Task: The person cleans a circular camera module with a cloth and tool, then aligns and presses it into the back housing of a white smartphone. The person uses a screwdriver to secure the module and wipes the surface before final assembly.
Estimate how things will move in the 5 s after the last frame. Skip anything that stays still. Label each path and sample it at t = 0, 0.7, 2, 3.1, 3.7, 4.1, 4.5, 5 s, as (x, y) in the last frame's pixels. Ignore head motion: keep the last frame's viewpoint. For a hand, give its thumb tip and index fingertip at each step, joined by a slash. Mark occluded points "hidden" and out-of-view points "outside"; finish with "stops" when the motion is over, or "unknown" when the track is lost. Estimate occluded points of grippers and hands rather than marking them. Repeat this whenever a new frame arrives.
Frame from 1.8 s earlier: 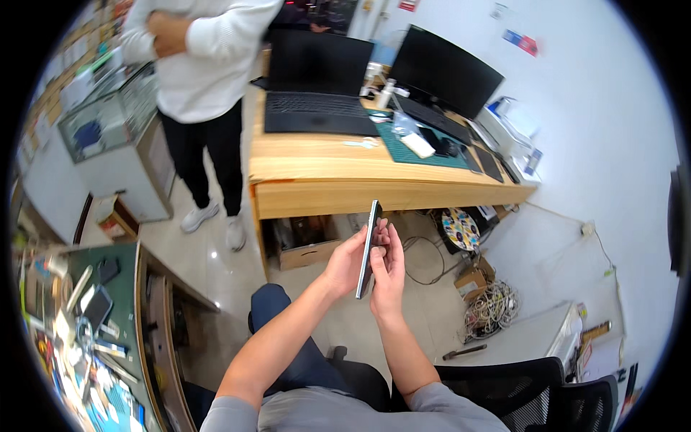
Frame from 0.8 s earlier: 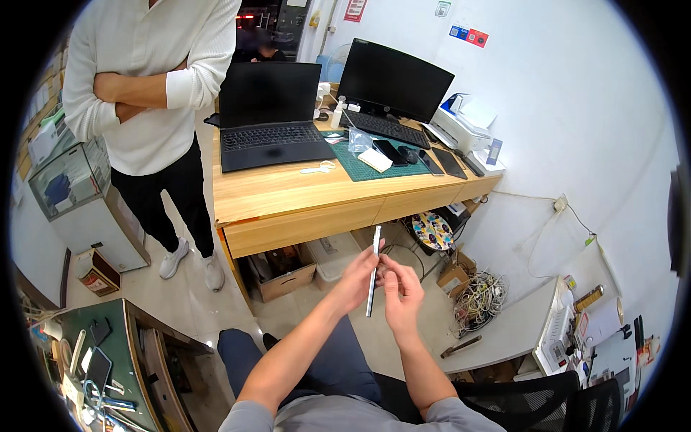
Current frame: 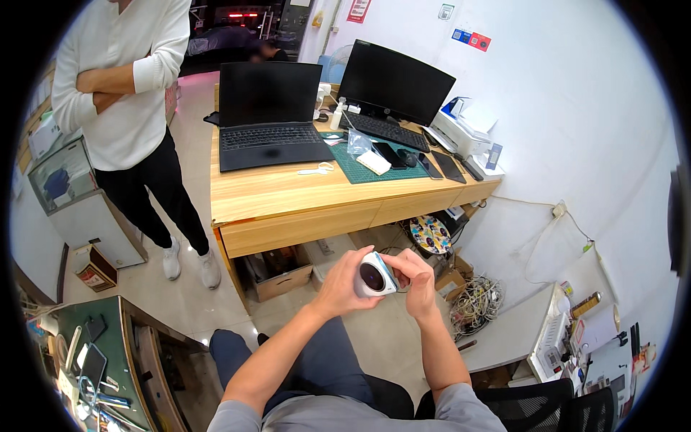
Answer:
smartphone body: (378, 275) (299, 276) (258, 298) (186, 401) outside hidden hidden hidden
white phone back cover with round camera window: (374, 276) (298, 275) (257, 296) (186, 396) outside hidden hidden hidden
left hand: (379, 293)/(371, 244) (304, 271)/(281, 258) (249, 299)/(218, 283) (198, 412)/(144, 385) unknown
right hand: (430, 274)/(378, 256) (316, 292)/(310, 270) (270, 290)/(253, 277) (212, 418)/(178, 381) outside unknown

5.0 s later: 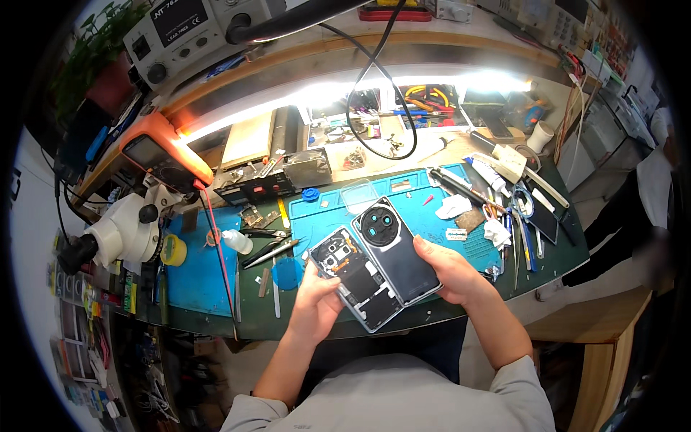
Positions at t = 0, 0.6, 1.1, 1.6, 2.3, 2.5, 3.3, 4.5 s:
smartphone body: (355, 280) (371, 288) (375, 285) (367, 284) (373, 274) (363, 280) stops
white phone back cover with round camera window: (396, 252) (417, 269) (468, 226) (437, 138) stops
green-handled screwdriver: (163, 289) (163, 289) (163, 289) (163, 289) (163, 289) (163, 289) (163, 289) (448, 341)
left hand: (333, 279)/(334, 245) (331, 257)/(360, 251) (339, 238)/(378, 245) (382, 233)/(380, 257) (388, 306)/(373, 234) (352, 310)/(318, 246) (279, 316)/(241, 289) (350, 330)/(323, 290)
right hand: (415, 237)/(389, 245) (437, 254)/(412, 260) (495, 213)/(467, 212) (452, 120)/(447, 133) (456, 130)/(461, 132) (494, 184)/(489, 169) (501, 279)/(497, 263) (433, 364)/(445, 346)

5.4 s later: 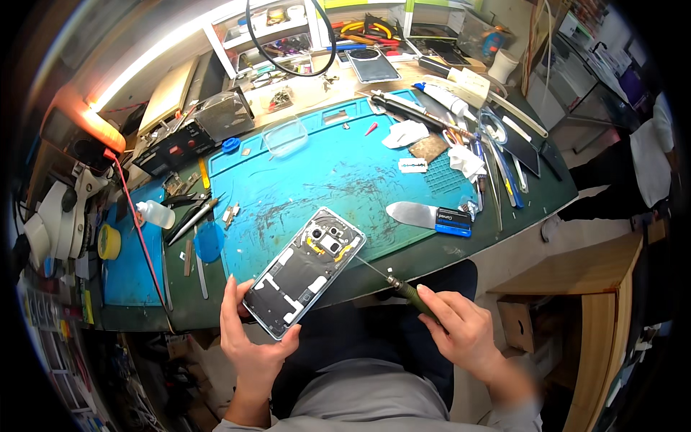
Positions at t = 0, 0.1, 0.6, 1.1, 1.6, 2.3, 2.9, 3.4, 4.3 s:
green-handled screwdriver: (403, 287) (402, 288) (401, 293) (404, 290) (392, 308) (391, 310) (389, 311) stops
right hand: (425, 318)/(418, 288) (424, 319)/(418, 289) (426, 320)/(415, 293) (428, 320)/(416, 293) (420, 327)/(406, 305) (417, 334)/(401, 312) (416, 334)/(402, 312) (417, 336)/(399, 314) (414, 337)/(397, 314)

